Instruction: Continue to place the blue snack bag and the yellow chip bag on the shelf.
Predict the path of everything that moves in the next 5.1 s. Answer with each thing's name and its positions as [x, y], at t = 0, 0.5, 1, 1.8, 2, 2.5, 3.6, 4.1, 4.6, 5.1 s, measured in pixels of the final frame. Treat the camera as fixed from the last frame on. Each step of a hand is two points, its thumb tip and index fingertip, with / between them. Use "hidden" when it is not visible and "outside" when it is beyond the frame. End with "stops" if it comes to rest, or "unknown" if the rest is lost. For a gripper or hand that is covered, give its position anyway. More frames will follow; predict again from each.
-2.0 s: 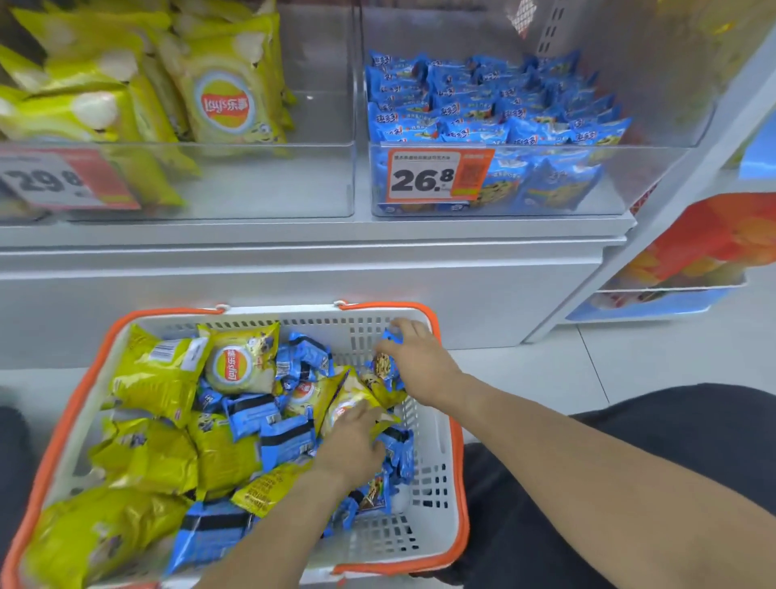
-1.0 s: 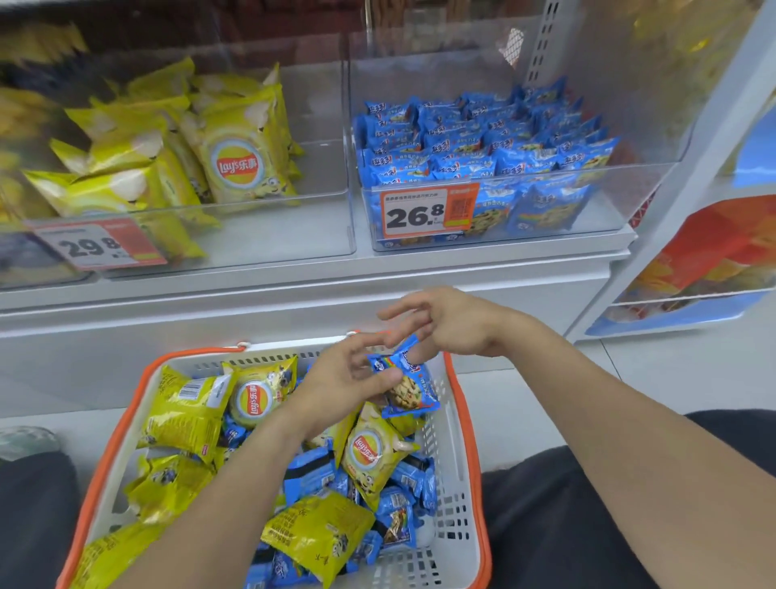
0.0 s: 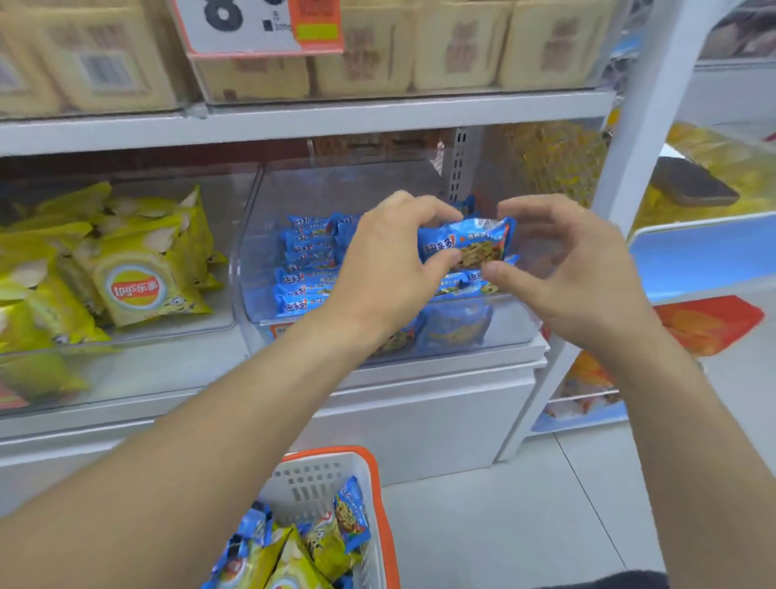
blue cookie snack bag: [467, 243] [509, 274] [503, 280] [505, 271] [505, 271] [505, 271] [505, 271] hidden hidden hidden
blue cookie snack bag: [352, 512] [352, 512] [352, 512] [330, 524] [340, 518] [345, 515] [353, 417] [471, 266] [508, 268] [507, 299]
left hand: [455, 255]/[458, 223] [499, 271]/[487, 245] [489, 266]/[470, 257] [297, 584]/[303, 548] outside/[309, 544] outside/[311, 548] [320, 452]/[307, 441] [455, 287]/[465, 244] [493, 277]/[487, 255] [487, 287]/[493, 274]
right hand: [482, 269]/[496, 213] [525, 298]/[566, 224] [522, 307]/[560, 236] [310, 525]/[307, 519] [337, 550]/[318, 501] [349, 510]/[335, 505] [363, 447]/[373, 400] [473, 285]/[491, 242] [522, 288]/[565, 223] [521, 283]/[553, 234]

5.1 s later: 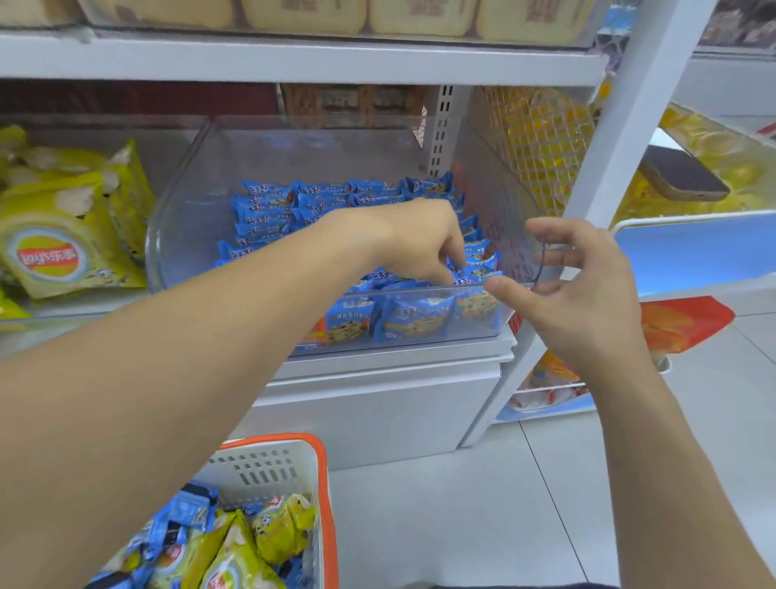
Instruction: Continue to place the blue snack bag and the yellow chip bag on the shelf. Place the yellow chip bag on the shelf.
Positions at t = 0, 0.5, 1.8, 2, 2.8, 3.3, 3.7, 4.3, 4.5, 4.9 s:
blue cookie snack bag: [475, 289] [450, 284] hidden hidden hidden hidden hidden hidden hidden hidden
yellow Lay's chip bag: [236, 561] [236, 561] outside outside outside outside [36, 277] [35, 276] [25, 274] [6, 270]
left hand: [454, 275]/[463, 261] [334, 369]/[340, 383] outside outside/[101, 561] outside outside outside outside outside outside
right hand: [490, 274]/[529, 222] [438, 285]/[459, 252] outside/[230, 554] outside/[179, 519] outside outside [15, 275]/[62, 238] [19, 310]/[57, 223] [25, 306]/[18, 184] outside/[3, 199]

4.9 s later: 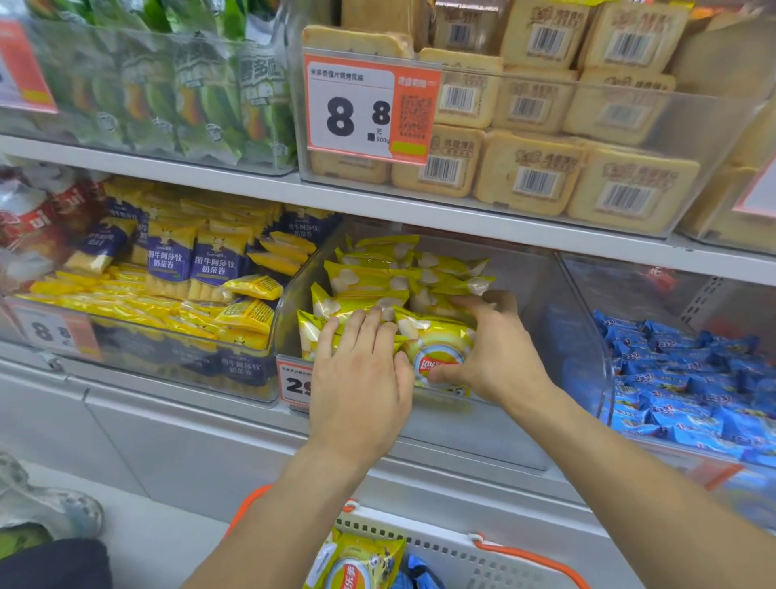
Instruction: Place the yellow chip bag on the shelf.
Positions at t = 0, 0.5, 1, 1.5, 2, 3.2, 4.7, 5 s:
yellow Lay's chip bag: [436, 350] [436, 352] [440, 330] stops
yellow Lay's chip bag: outside outside outside outside outside [513, 353] [438, 391] [437, 389]
left hand: [397, 354]/[390, 332] [395, 361]/[388, 333] [390, 511]/[391, 496] outside outside [456, 412]/[395, 320] [389, 353]/[406, 336] [391, 348]/[401, 336]
right hand: [426, 383]/[447, 298] [423, 380]/[448, 298] [448, 438]/[450, 423] outside outside [510, 386]/[534, 322] [450, 368]/[465, 320] [443, 364]/[452, 330]

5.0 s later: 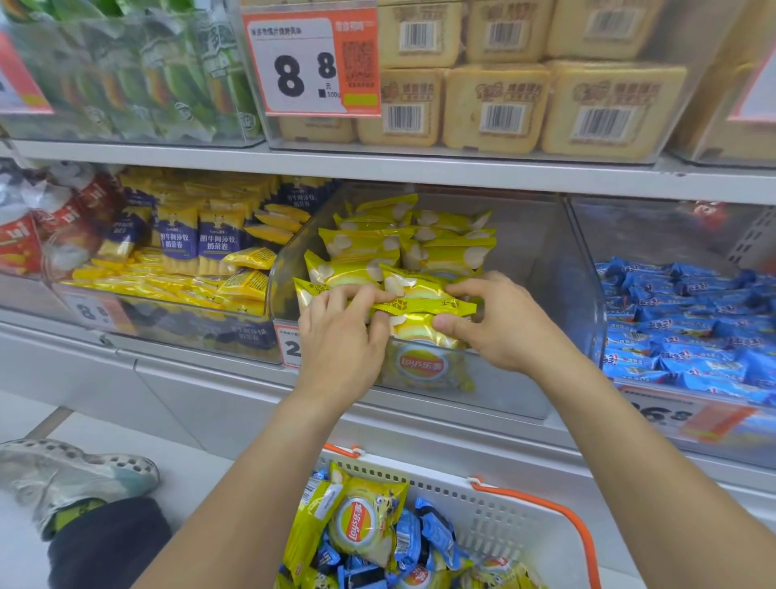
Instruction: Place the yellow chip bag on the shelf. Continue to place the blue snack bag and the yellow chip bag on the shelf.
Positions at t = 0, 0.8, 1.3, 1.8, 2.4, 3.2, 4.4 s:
blue cookie snack bag: [439, 532] [439, 532] [439, 532] [435, 526] [473, 476] [725, 432] outside
left hand: [380, 307]/[391, 295] [362, 449]/[372, 426] outside/[389, 542] [400, 583]/[386, 532] [463, 497]/[448, 468] [737, 457]/[715, 403] outside
right hand: [431, 320]/[444, 286] [413, 438]/[411, 424] [437, 560]/[450, 515] [442, 524]/[445, 527] [488, 481]/[482, 467] [728, 431]/[722, 390] outside

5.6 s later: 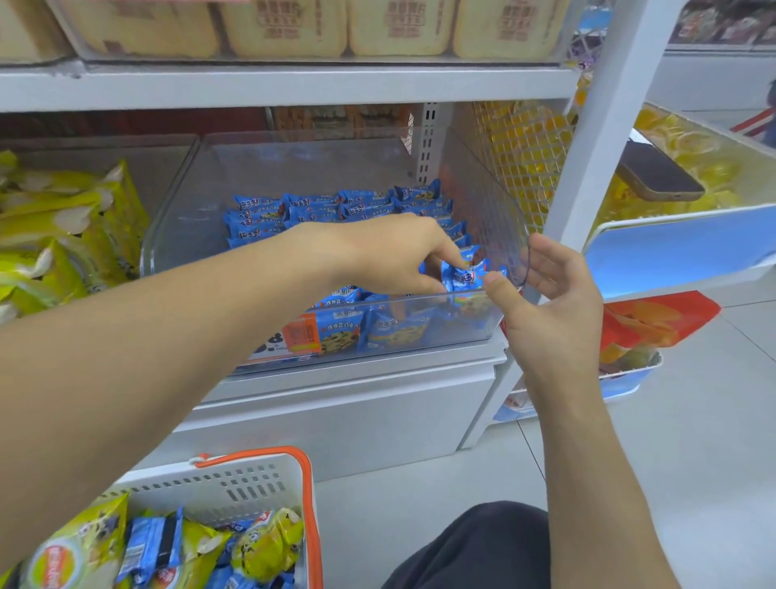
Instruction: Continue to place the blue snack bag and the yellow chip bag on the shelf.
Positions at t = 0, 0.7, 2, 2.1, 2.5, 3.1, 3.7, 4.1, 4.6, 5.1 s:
blue cookie snack bag: [470, 282] [472, 287] [466, 302] [466, 302] [467, 302] [469, 304] [464, 308] [452, 310] stops
left hand: [449, 289]/[469, 266] [471, 254]/[454, 256] [415, 324]/[439, 277] [407, 321]/[440, 278] [470, 268]/[462, 274] [456, 297]/[465, 293] [450, 266]/[458, 266] [248, 432]/[259, 437] outside outside
right hand: [490, 271]/[530, 236] [490, 269]/[530, 234] [491, 272]/[530, 237] [490, 273]/[530, 240] [489, 270]/[528, 238] [491, 270]/[529, 239] [494, 276]/[529, 247] [335, 358]/[327, 338] outside outside

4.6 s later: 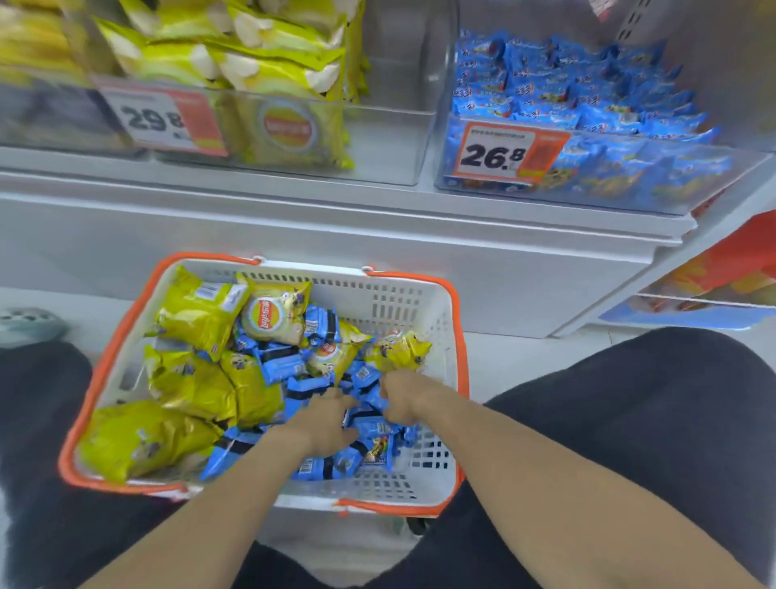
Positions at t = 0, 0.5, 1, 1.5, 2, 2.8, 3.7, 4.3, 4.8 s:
blue cookie snack bag: [378, 395] [371, 401] [345, 364] [357, 306] [433, 214] [523, 0] [477, 8] [483, 1] [483, 1]
left hand: [360, 427]/[358, 396] [370, 453]/[372, 439] [346, 374]/[342, 353] [357, 319]/[352, 295] [407, 224]/[423, 211] [519, 135]/outside [518, 131]/outside [518, 135]/outside [359, 305]/[357, 271]
right hand: [392, 413]/[390, 401] [384, 421]/[390, 387] [348, 353]/[354, 356] [366, 311]/[356, 288] [430, 244]/[431, 209] [521, 16]/outside [487, 16]/outside [524, 26]/[522, 0] [387, 249]/[369, 243]

